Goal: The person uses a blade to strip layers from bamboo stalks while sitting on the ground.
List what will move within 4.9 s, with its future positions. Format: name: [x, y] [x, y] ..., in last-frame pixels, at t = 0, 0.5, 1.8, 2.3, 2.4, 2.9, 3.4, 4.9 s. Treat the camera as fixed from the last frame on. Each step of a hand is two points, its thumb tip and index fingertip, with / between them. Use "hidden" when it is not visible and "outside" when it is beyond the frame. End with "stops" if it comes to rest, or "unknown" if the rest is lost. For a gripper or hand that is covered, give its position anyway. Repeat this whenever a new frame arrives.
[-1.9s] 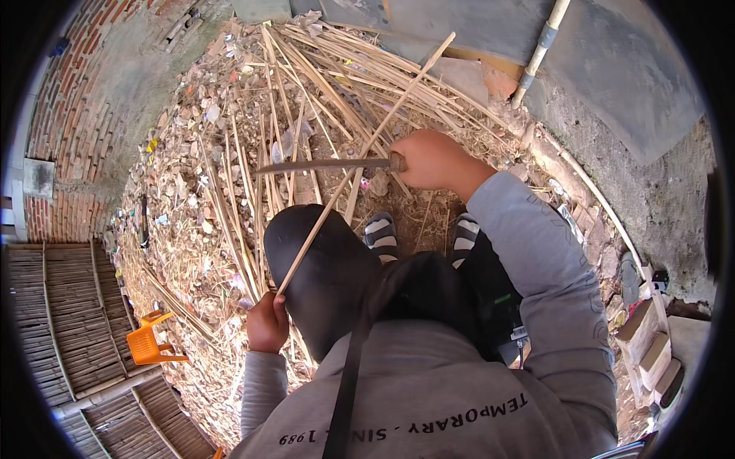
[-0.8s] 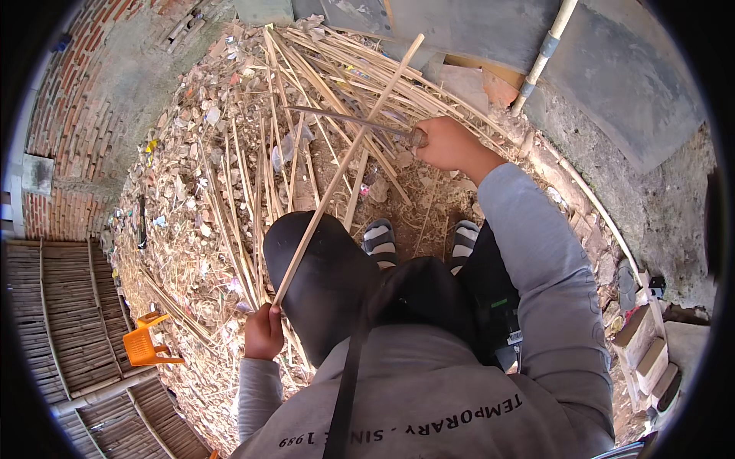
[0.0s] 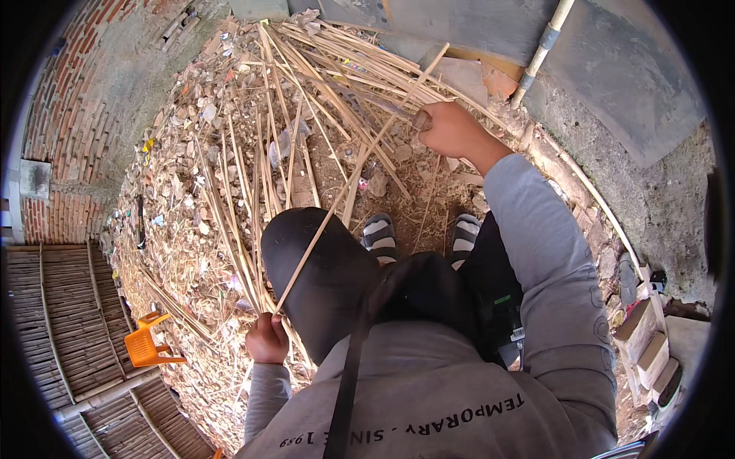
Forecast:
machete with wooden handle: [381, 106] [373, 101] [333, 88] [327, 105] [326, 106] [318, 109] [328, 120] [330, 175]
left hand: [276, 313]/[274, 321] [274, 312]/[273, 319] [252, 316]/[231, 294] unknown
right hand: [425, 134]/[423, 127] [423, 138]/[422, 128] [385, 152]/[372, 128] [389, 161]/[375, 134] [387, 161]/[373, 135] [389, 164]/[372, 138] [392, 158]/[383, 136] [402, 174]/[400, 162]

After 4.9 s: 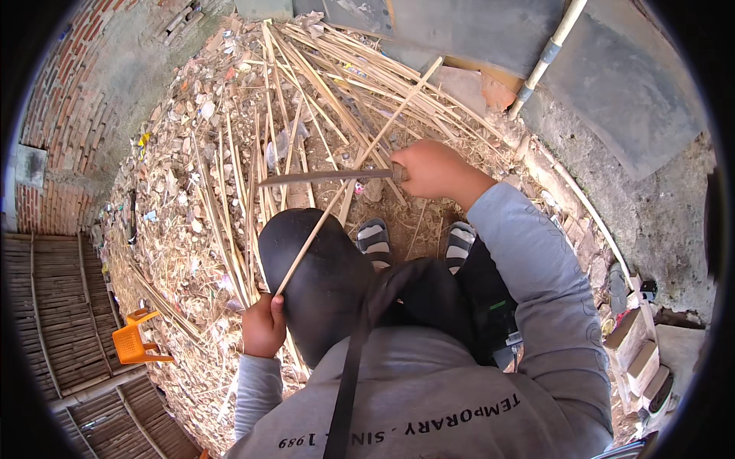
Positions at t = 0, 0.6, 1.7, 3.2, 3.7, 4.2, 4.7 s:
machete with wooden handle: [336, 174] [366, 127] [334, 177] [350, 137] [334, 162] [325, 192] [330, 195]
right hand: [408, 179]/[407, 167] [420, 164]/[418, 156] [411, 179]/[409, 166] [413, 155]/[415, 135] [410, 171]/[405, 153] [405, 188]/[402, 174] [403, 189]/[404, 174]

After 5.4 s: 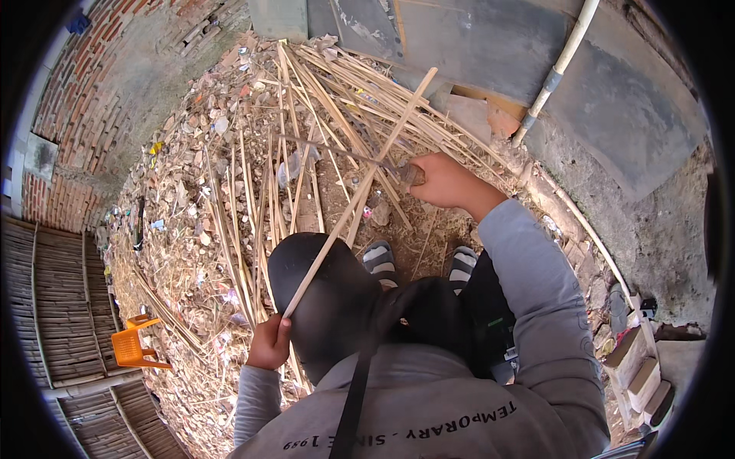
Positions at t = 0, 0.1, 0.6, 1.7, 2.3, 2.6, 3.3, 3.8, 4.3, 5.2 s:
machete with wooden handle: [354, 156] [333, 209] [337, 206] [391, 141] [340, 190] [394, 142] [350, 189] [359, 161] [341, 194] [344, 188]
long thin bamboo strip: [361, 192] [356, 198] [365, 203] [360, 206] [361, 202] [363, 207] [343, 193] [354, 201] [355, 213] [351, 201]
left hand: [289, 319]/[282, 333] [288, 320]/[282, 334] [289, 322]/[281, 336] [289, 320]/[280, 334] [288, 318]/[278, 332] [286, 316]/[276, 330] [273, 317]/[282, 336] [281, 319]/[280, 334] stops
right hand: [411, 190]/[410, 178] [406, 203]/[405, 188] [414, 202]/[415, 189] [427, 179]/[430, 168] [415, 198]/[416, 187] [428, 174]/[429, 160] [416, 202]/[409, 184] [418, 195]/[413, 183] [414, 200]/[411, 190] [415, 198]/[416, 182]

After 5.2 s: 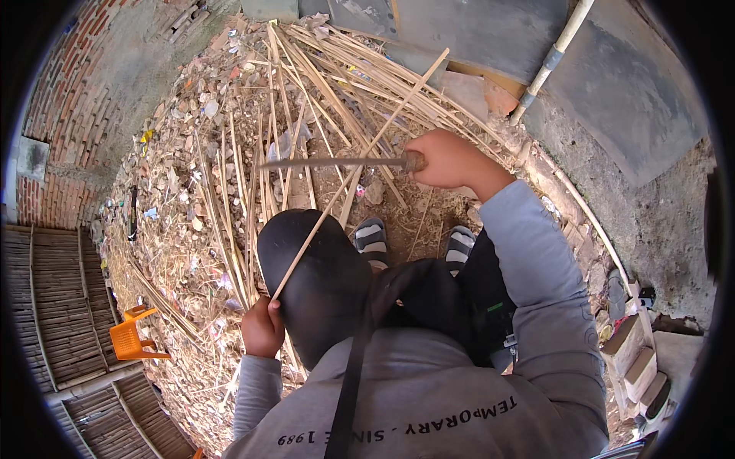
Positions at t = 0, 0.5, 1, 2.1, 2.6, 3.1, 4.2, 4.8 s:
machete with wooden handle: [342, 162] [398, 109] [375, 128] [353, 153] [357, 124] [347, 146] [383, 111] [375, 108]
right hand: [418, 174]/[419, 157] [435, 149]/[435, 137] [430, 168]/[426, 156] [424, 173]/[422, 161] [425, 163]/[424, 151] [419, 173]/[416, 158] [428, 168]/[430, 153] [434, 147]/[436, 130]

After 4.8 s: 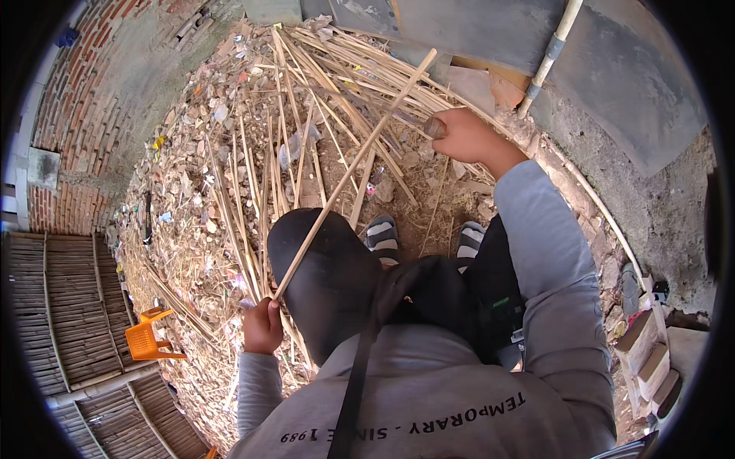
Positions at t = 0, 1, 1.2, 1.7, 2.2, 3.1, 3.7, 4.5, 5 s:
machete with wooden handle: [377, 107] [357, 78] [371, 65] [410, 56] [372, 83] [345, 156] [368, 106] [366, 113] [368, 113]
long thin bamboo strip: [345, 174] [361, 173] [354, 171] [361, 175] [370, 182] [340, 173] [341, 174] [349, 174] [349, 175]
left hand: [274, 298]/[276, 311] [281, 312]/[278, 318] [280, 312]/[277, 319] [293, 306]/[280, 298] [293, 298]/[289, 306] [286, 296]/[289, 311] [287, 293]/[286, 308] stops
right hand: [437, 143]/[439, 125] [396, 165]/[390, 149] [398, 162]/[392, 150] [407, 137]/[393, 124] [410, 143]/[405, 126] [423, 160]/[420, 145] [429, 148]/[425, 132] [440, 137]/[437, 125] [433, 142]/[431, 127]

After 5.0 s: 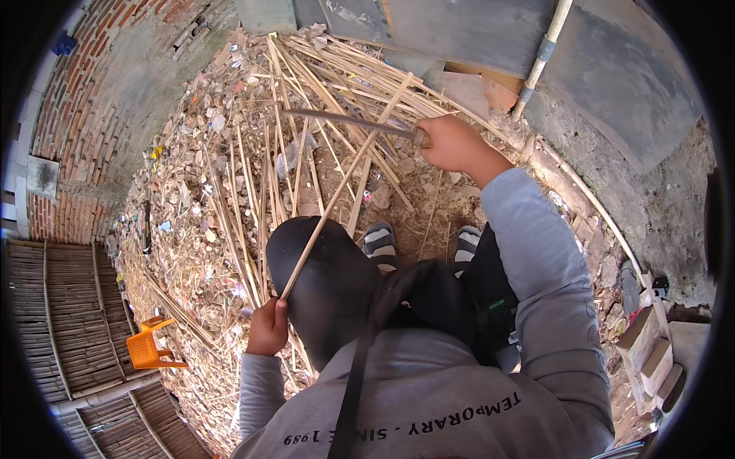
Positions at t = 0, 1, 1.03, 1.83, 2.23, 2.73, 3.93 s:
machete with wooden handle: [358, 123] [362, 121] [362, 121] [368, 131] [359, 122] [353, 133] [344, 157]
right hand: [423, 149]/[421, 134] [426, 151]/[422, 139] [426, 151]/[422, 139] [429, 154]/[426, 137] [424, 151]/[421, 136] [420, 156]/[418, 137] [418, 167]/[413, 153]

